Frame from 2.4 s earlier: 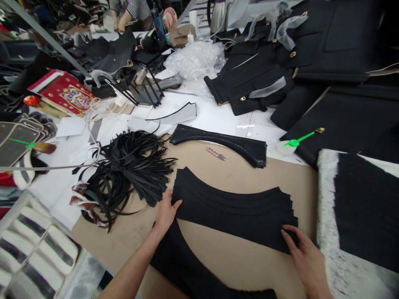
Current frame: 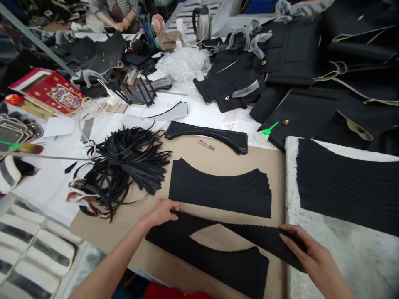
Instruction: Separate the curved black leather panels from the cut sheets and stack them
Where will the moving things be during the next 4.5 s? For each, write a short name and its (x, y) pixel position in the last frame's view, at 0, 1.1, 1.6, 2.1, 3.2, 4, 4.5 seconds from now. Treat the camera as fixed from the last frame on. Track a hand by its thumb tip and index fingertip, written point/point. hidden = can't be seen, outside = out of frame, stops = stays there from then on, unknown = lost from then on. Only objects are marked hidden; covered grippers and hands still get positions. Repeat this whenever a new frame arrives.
curved black leather panel: (228, 221) (216, 210) (219, 210) (215, 207) (218, 209) (214, 206) (215, 205)
right hand: (283, 237)/(281, 229) (272, 201)/(274, 193) (268, 197)/(273, 190) (267, 195)/(271, 189) (265, 196)/(272, 190) (271, 198)/(273, 189) (269, 199)/(265, 193)

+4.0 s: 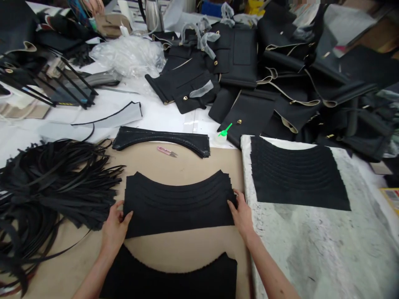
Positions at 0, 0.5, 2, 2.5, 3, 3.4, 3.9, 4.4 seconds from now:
curved black leather panel: (180, 222) (180, 221) (177, 233) (175, 229) hidden hidden hidden hidden
left hand: (131, 210)/(123, 202) (154, 222)/(158, 212) (90, 279)/(95, 268) (119, 214)/(114, 209) (130, 205)/(124, 204) (131, 204)/(123, 202) (131, 205)/(126, 204) (131, 205)/(128, 205)
right hand: (232, 201)/(233, 190) (231, 202)/(227, 197) (116, 285)/(111, 285) (222, 214)/(221, 205) (227, 190)/(232, 179) (226, 188)/(228, 173) (226, 188)/(233, 179) (226, 190)/(229, 184)

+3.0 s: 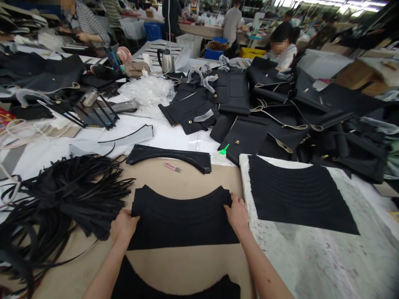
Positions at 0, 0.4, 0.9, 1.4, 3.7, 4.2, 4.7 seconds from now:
fanned stack of curved black leather panels: (183, 220) (184, 220) (184, 220) (184, 221) (315, 240) (331, 247) (314, 245)
left hand: (137, 215)/(131, 214) (138, 215)/(131, 213) (138, 216)/(133, 215) (138, 216)/(135, 216) (287, 224)/(281, 219) (304, 234)/(288, 226) (292, 234)/(280, 225)
right hand: (228, 205)/(232, 194) (227, 204)/(228, 189) (227, 203)/(234, 194) (226, 205)/(229, 200) (383, 242)/(389, 246) unknown

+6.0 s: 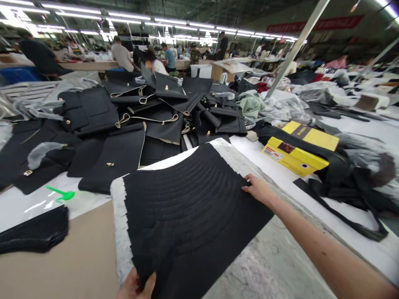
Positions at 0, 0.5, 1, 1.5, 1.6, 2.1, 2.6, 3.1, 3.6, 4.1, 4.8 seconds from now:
fanned stack of curved black leather panels: (209, 243) (210, 244) (214, 238) (216, 232) stops
right hand: (244, 187)/(244, 181) (246, 187)/(244, 179) (186, 277)/(170, 274) (177, 279)/(163, 265) (177, 279)/(163, 265) (176, 281)/(163, 265) (176, 280)/(163, 265) (172, 286)/(159, 269) (171, 290)/(162, 274) (162, 296)/(156, 279) outside/(149, 279)

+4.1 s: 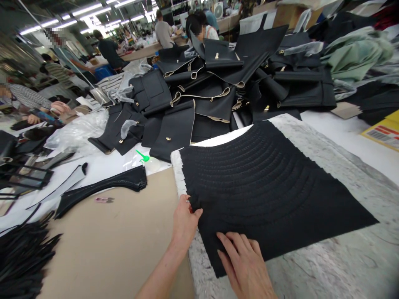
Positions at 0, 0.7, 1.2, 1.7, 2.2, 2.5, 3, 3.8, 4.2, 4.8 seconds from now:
fanned stack of curved black leather panels: (279, 218) (280, 220) (278, 219) (271, 218) stops
left hand: (199, 209)/(194, 200) (205, 211)/(200, 203) (201, 214)/(197, 201) (195, 209)/(186, 195) (214, 217)/(215, 196) (213, 215)/(215, 195) (208, 245)/(214, 222) outside outside outside
right hand: (225, 249)/(218, 234) (208, 251)/(210, 232) (209, 254)/(209, 233) (205, 253)/(209, 234) (206, 259)/(204, 243) (214, 269)/(208, 254) (218, 273)/(213, 256) outside outside outside

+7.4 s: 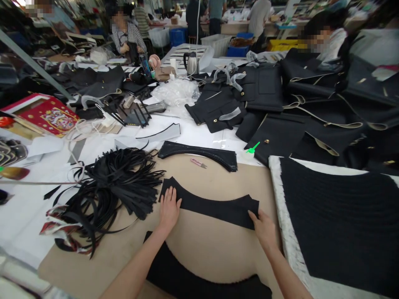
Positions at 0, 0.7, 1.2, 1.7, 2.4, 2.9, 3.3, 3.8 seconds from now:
curved black leather panel: (203, 289) (203, 289) (203, 289) (203, 289) (220, 297) outside outside (204, 296)
left hand: (179, 199)/(177, 189) (182, 201)/(178, 189) (141, 258)/(140, 251) (127, 255)/(130, 254) (153, 272)/(155, 251) (165, 273)/(167, 266) (211, 298)/(207, 275) (180, 271)/(171, 262)
right hand: (251, 211)/(252, 216) (262, 211)/(264, 209) (155, 277)/(154, 269) (152, 259)/(148, 259) (265, 287)/(260, 277) unknown

